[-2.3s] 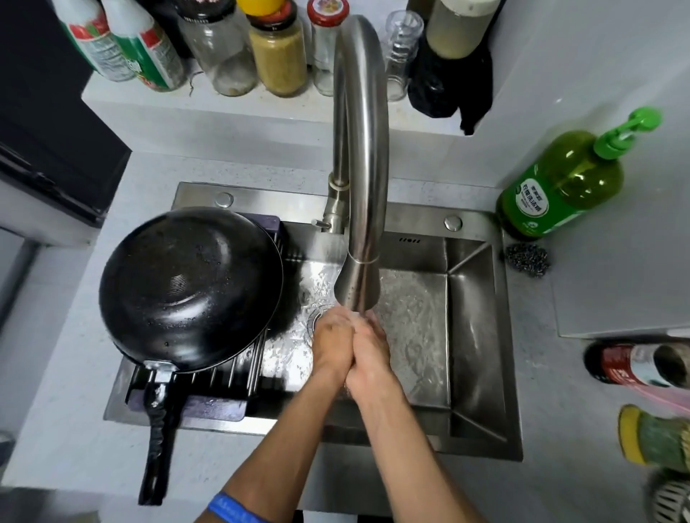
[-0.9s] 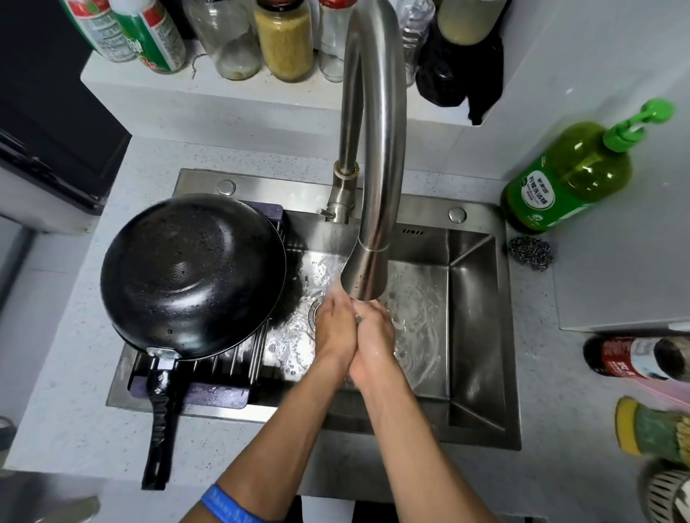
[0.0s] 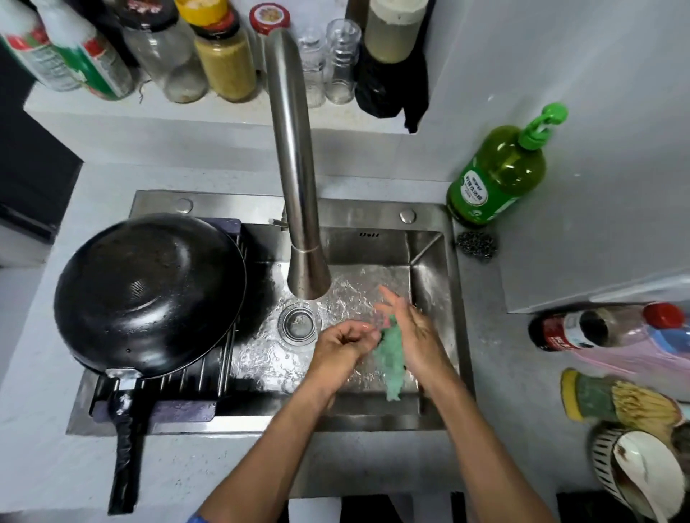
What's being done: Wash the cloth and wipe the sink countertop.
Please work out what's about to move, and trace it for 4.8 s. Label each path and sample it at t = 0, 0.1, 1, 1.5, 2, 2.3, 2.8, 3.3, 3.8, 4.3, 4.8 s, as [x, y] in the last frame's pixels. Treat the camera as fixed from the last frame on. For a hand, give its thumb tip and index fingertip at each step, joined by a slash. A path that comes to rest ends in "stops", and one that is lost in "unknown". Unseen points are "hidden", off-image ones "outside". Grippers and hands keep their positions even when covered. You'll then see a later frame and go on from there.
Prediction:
pink and green cloth: [390, 356] [420, 346] [458, 330] [456, 315] [471, 311] [486, 338] [486, 291] [471, 296] stops
steel pull-out faucet spray head: [308, 272] [308, 272] [308, 272] [308, 272] [308, 272] [308, 272] [308, 272] [308, 272] [324, 243] [401, 224] [404, 305]
left hand: [385, 339]/[380, 325] [405, 345]/[397, 322] [422, 319]/[434, 310] [431, 313]/[461, 290] [430, 316]/[450, 296] [445, 303]/[460, 301] [424, 327]/[435, 316] [318, 378]/[324, 368] [233, 419]/[242, 417] [208, 434]/[214, 403] [204, 435]/[212, 404]
right hand: [402, 294]/[378, 283] [431, 292]/[405, 282] [466, 363]/[452, 350] [497, 303]/[446, 303] [487, 328]/[500, 308] [504, 360]/[511, 357] [459, 306]/[468, 284] [310, 284]/[326, 234] [318, 242]/[316, 238] [387, 227]/[394, 239] [385, 287]/[398, 299]

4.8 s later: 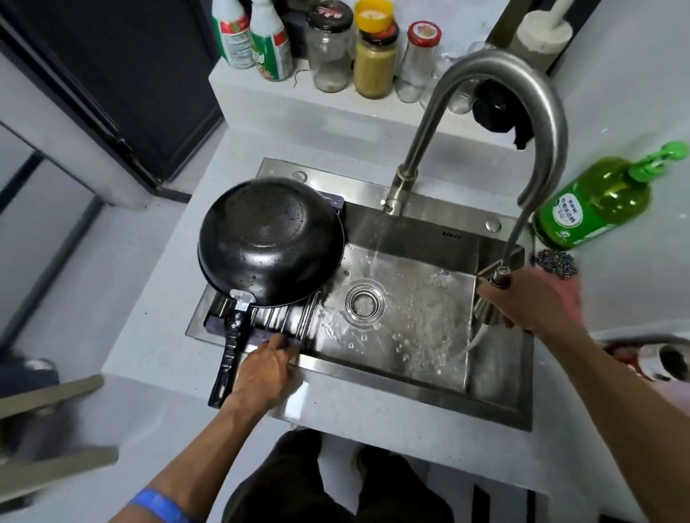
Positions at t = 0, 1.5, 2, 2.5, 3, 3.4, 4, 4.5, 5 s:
steel pull-out faucet spray head: [492, 295] [378, 262] [389, 251] [448, 249] [488, 268] [482, 292] [402, 292] [309, 233] [361, 255]
left hand: [295, 362]/[302, 341] [294, 365]/[292, 345] [299, 372]/[297, 350] [307, 374]/[303, 350] [312, 381]/[302, 341] [307, 376]/[300, 344] [302, 379]/[297, 338] stops
right hand: [480, 274]/[486, 289] [374, 266]/[375, 251] [383, 258]/[385, 243] [437, 254]/[438, 242] [481, 267]/[486, 282] [468, 284]/[483, 308] [394, 287]/[391, 295] [302, 230]/[305, 240] [351, 255]/[348, 262]

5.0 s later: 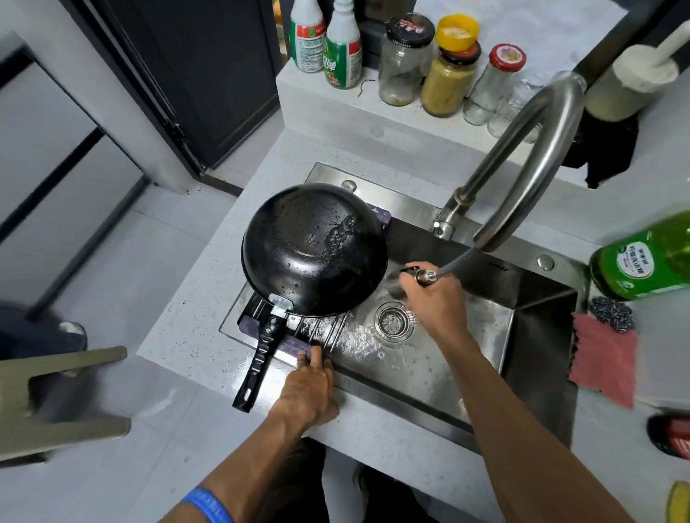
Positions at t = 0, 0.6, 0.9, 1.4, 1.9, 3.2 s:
steel pull-out faucet spray head: [410, 280] [401, 270] [446, 273] [440, 301] [475, 270] [471, 272]
left hand: [327, 396]/[325, 361] [331, 400]/[325, 361] [334, 400]/[327, 360] [332, 398]/[328, 355] [331, 400]/[329, 356] [455, 222]/[462, 225]
right hand: [400, 279]/[395, 285] [402, 271]/[401, 266] [431, 280]/[433, 288] [430, 308]/[432, 313] [455, 258]/[472, 272] [484, 314]/[483, 301]

